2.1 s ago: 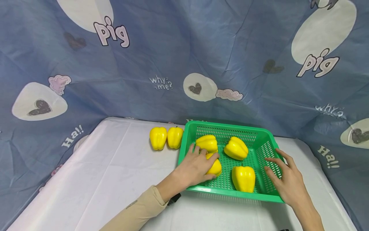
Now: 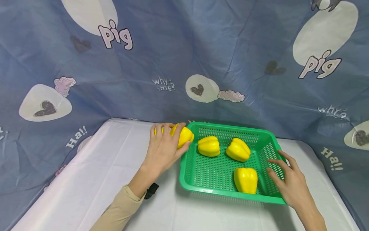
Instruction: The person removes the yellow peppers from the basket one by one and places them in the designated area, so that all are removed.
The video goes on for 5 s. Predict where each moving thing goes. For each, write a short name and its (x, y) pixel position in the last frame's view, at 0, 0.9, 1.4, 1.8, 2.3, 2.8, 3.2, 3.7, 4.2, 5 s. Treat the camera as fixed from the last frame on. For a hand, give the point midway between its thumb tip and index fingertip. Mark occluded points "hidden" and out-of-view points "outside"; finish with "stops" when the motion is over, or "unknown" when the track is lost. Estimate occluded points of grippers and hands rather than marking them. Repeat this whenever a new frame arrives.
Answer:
yellow bell pepper: (183, 136) (157, 131) (147, 130) (142, 131) (141, 133) (142, 137) (142, 138) (144, 140) (144, 140) hidden
left hand: (182, 134) (157, 127) (145, 125) (140, 127) (138, 129) (140, 132) (140, 133) (138, 131) (139, 131) (156, 126)

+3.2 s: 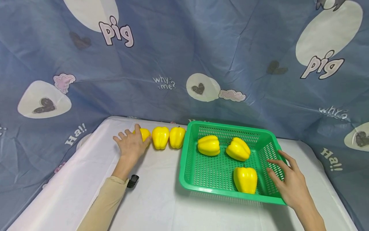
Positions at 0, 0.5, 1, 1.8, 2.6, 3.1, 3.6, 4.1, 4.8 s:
left hand: (140, 132) (138, 130) (139, 129) (156, 124) (178, 131) (192, 139) (204, 143) (210, 149) (214, 152)

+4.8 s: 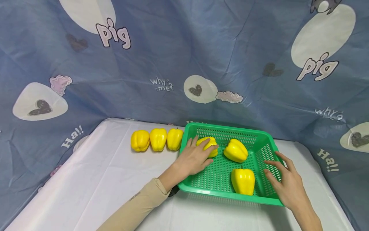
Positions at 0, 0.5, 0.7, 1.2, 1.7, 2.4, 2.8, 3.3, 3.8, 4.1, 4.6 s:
yellow bell pepper: (207, 147) (207, 148) (208, 150) (210, 155) (206, 156) (205, 160) (206, 162) (205, 163) (205, 164) (207, 162) (204, 155)
left hand: (212, 153) (211, 154) (211, 157) (209, 155) (206, 159) (204, 158) (205, 160) (207, 165) (206, 166) (208, 165) (205, 159)

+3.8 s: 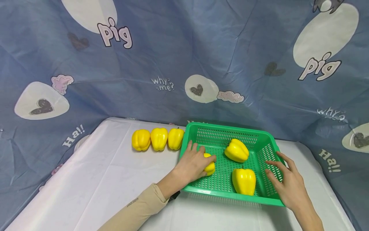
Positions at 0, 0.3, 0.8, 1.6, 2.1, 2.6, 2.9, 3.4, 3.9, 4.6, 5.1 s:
yellow bell pepper: (206, 164) (207, 162) (205, 155) (196, 145) (183, 140) (173, 140) (171, 143) (170, 148) (170, 152) (172, 158) (172, 158)
left hand: (207, 166) (209, 165) (206, 159) (196, 143) (182, 137) (175, 136) (173, 138) (171, 142) (171, 145) (173, 151) (173, 149)

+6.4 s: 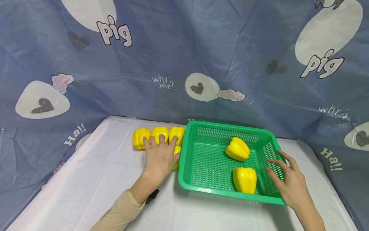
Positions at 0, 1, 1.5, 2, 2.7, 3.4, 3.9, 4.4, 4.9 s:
left hand: (174, 146) (197, 148) (211, 157) (222, 166) (235, 169) (245, 172) (245, 173) (245, 174) (242, 174)

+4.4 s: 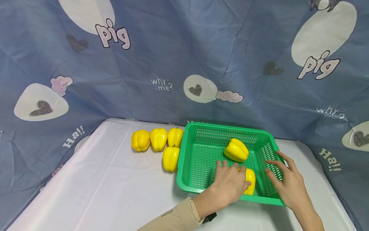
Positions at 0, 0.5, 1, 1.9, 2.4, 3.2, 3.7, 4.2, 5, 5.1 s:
yellow bell pepper: (244, 182) (244, 181) (243, 180) (244, 180) (245, 179) (243, 173) (237, 168) (226, 162) (212, 155) (209, 155)
left hand: (244, 175) (241, 175) (242, 174) (243, 175) (245, 178) (240, 175) (237, 168) (228, 161) (216, 154) (213, 153)

